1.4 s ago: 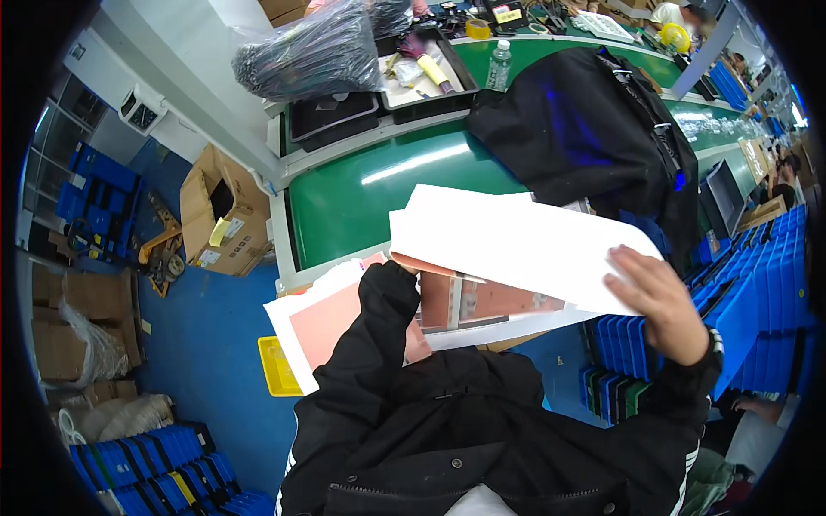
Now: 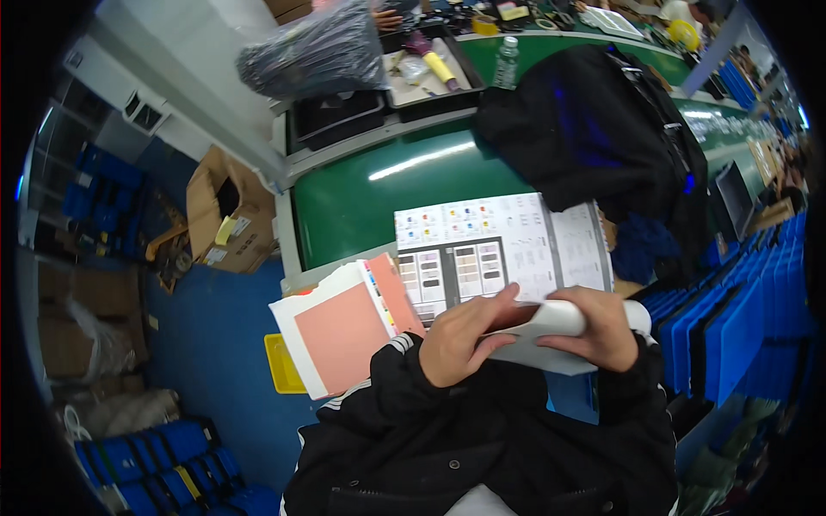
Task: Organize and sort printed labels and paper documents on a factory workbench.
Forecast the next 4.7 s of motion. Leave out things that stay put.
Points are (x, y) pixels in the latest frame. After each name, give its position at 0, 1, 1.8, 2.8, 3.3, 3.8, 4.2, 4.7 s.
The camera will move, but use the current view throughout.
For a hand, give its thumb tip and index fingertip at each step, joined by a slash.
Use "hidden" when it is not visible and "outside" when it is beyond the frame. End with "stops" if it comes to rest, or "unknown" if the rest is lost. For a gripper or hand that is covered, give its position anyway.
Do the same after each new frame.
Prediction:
pink printed packaging sheet: (542, 333) (525, 305) (529, 319) (521, 321) (522, 319) (491, 325) (473, 319) (478, 324)
left hand: (497, 345)/(503, 297) (414, 273)/(416, 257) (404, 279)/(423, 270) (355, 288)/(377, 286) (348, 284)/(359, 274) (315, 311)/(326, 300) (301, 307)/(310, 301) (338, 313)/(332, 307)
right hand: (544, 345)/(552, 296) (598, 306)/(614, 261) (652, 313)/(633, 292) (635, 304)/(598, 269) (615, 298)/(597, 275) (564, 312)/(558, 303) (553, 312)/(553, 296) (578, 319)/(576, 321)

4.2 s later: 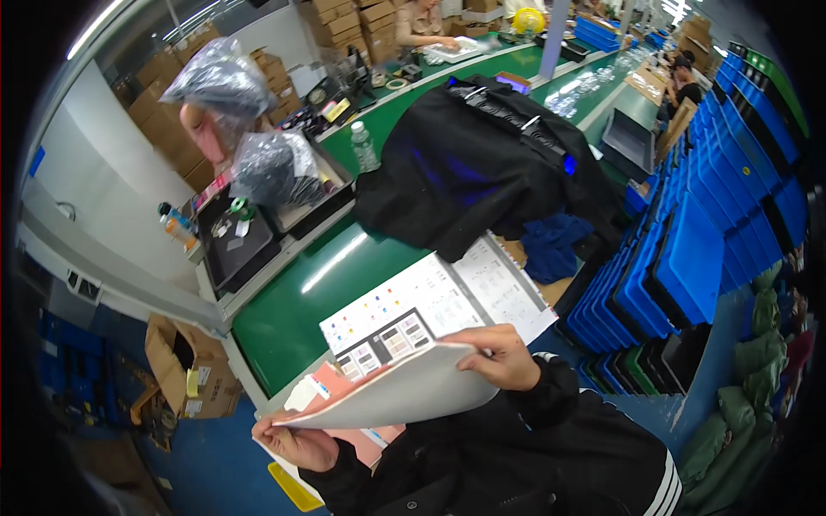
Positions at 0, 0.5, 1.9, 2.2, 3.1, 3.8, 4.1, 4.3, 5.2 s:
pink printed packaging sheet: (394, 393) (405, 394) (385, 376) (376, 384) (352, 397) (377, 361) (371, 349) (403, 344) (438, 346)
left hand: (265, 426)/(270, 421) (298, 423)/(292, 420) (302, 433)/(299, 423) (297, 438)/(295, 428) (288, 458)/(282, 451) (304, 428)/(299, 420) (310, 418)/(308, 404) (320, 413)/(320, 397) (257, 333)/(262, 327)
right hand: (460, 360)/(453, 348) (490, 354)/(496, 354) (478, 313)/(471, 303) (453, 318)/(448, 311) (454, 313)/(455, 309) (507, 262)/(506, 274) (511, 267)/(504, 268) (515, 255)/(497, 243) (507, 292)/(497, 293)

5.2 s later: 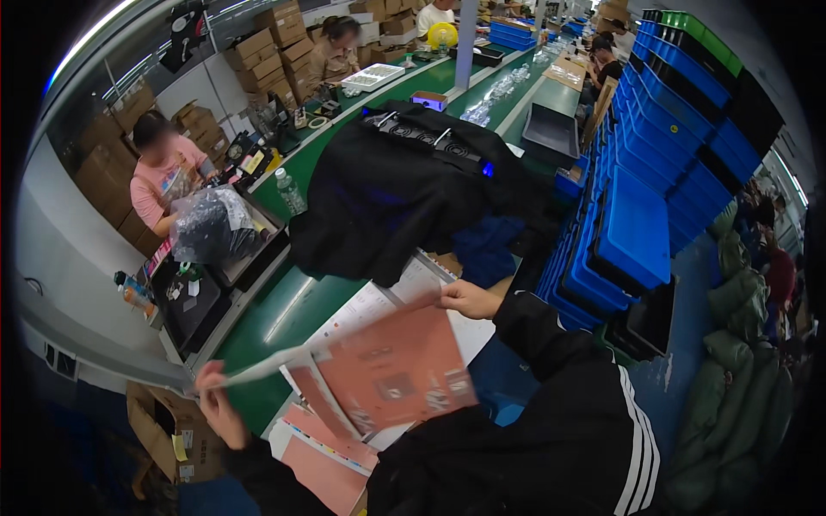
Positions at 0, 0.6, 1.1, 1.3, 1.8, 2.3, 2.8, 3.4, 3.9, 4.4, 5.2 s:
pink printed packaging sheet: (381, 368) (368, 323) (367, 347) (380, 373) (397, 418) (398, 416) (402, 409) (401, 415) (405, 442) (397, 441) (393, 418)
left hand: (217, 382)/(221, 376) (307, 397)/(287, 369) (342, 432)/(304, 397) (338, 434)/(313, 412) (360, 442)/(354, 437) (393, 447)/(386, 444) (398, 446)/(393, 442) (383, 454)/(381, 444) (396, 483)/(390, 477) (369, 492)/(365, 477) (323, 463)/(324, 452)
right hand: (439, 305)/(431, 308) (464, 298)/(464, 272) (466, 359)/(453, 313) (469, 358)/(461, 325) (412, 415)/(409, 399) (407, 442)/(414, 428) (416, 443)/(423, 427) (421, 437)/(427, 425) (458, 437)/(448, 428) (483, 402)/(484, 391) (469, 354)/(467, 354)

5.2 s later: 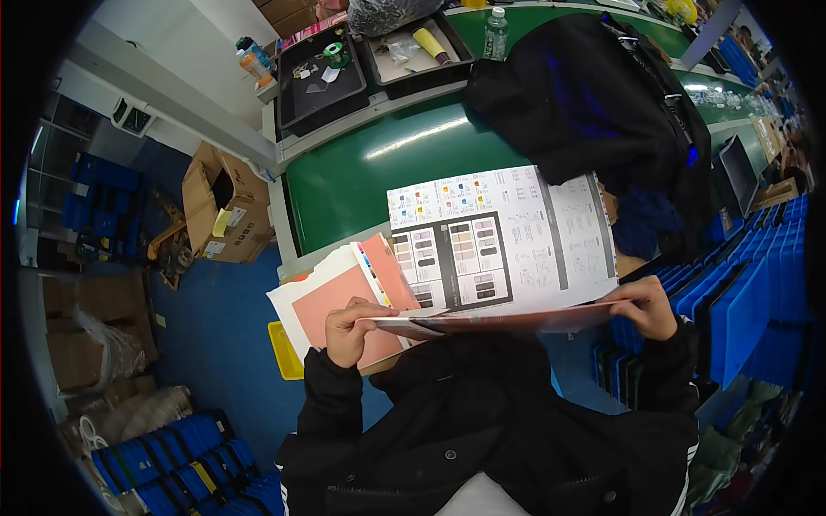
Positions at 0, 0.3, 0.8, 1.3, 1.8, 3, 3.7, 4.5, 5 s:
pink printed packaging sheet: (497, 321) (502, 315) (492, 306) (493, 308) (501, 313) (465, 204) (478, 284) (480, 261) (490, 233)
left hand: (384, 323)/(392, 311) (384, 309)/(395, 303) (399, 299)/(414, 293) (399, 301)/(420, 298) (415, 320)/(429, 307) (428, 225)/(432, 194) (461, 225)/(461, 227) (458, 218)/(455, 213) (475, 217)/(478, 210)
right hand: (607, 310)/(602, 307) (627, 292)/(602, 296) (577, 273)/(580, 250) (514, 296)/(524, 289) (547, 299)/(553, 291) (551, 195)/(534, 167) (498, 239)/(503, 228) (511, 242)/(509, 237) (518, 235)/(514, 230)

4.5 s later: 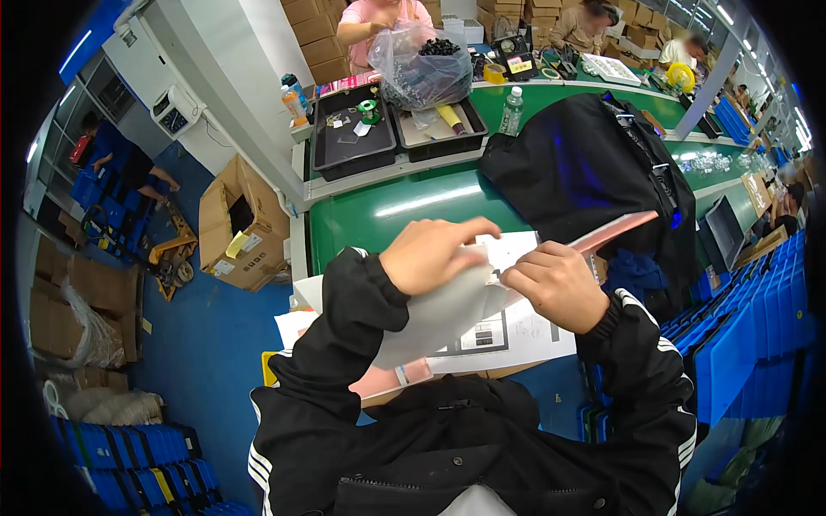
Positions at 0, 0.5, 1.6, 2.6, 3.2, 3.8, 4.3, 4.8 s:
pink printed packaging sheet: (490, 294) (498, 275) (548, 242) (585, 278) (430, 335) (364, 357) (344, 357) (358, 346)
torn half sheet with white back: hidden hidden (398, 319) (342, 344) (331, 352) hidden hidden hidden
white color swatch chart sheet: (510, 329) (510, 329) (510, 329) (510, 329) (510, 329) (510, 329) (465, 316) (553, 280)
left hand: (475, 259)/(472, 255) (486, 263)/(489, 257) (407, 240)/(399, 234) (251, 288)/(254, 286) (308, 364)/(298, 356) (314, 380)/(300, 370) (289, 380)/(280, 368) (304, 368)/(297, 354)
right hand: (516, 279)/(515, 274) (521, 275)/(518, 271) (572, 310)/(576, 308) (688, 242)/(686, 231) (480, 268)/(490, 259) (411, 330)/(421, 304) (472, 392)/(468, 351) (602, 328)/(599, 320)

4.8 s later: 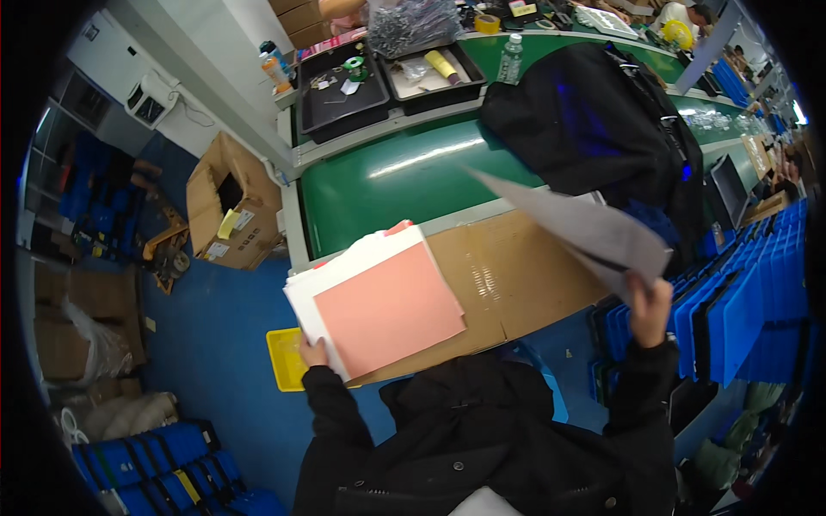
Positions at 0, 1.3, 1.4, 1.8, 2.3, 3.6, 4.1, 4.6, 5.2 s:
white color swatch chart sheet: (594, 235) (627, 230) (639, 195) (595, 263) (583, 243) (572, 231) (637, 209) (648, 235) (626, 265)
left hand: (324, 332)/(316, 317) (538, 291)/(538, 258) (550, 299)/(557, 267) (525, 292)/(511, 220) (492, 269)/(473, 209) (474, 258)/(464, 224) (458, 258)/(446, 222) (444, 254)/(430, 217) (428, 242)/(414, 206)
right hand: (635, 290)/(631, 281) (596, 336)/(614, 266) (559, 334)/(597, 257) (598, 309)/(629, 270) (647, 270)/(651, 244) (630, 280)/(625, 264) (626, 257)/(616, 264) (636, 241)/(628, 240) (624, 252)/(618, 245)

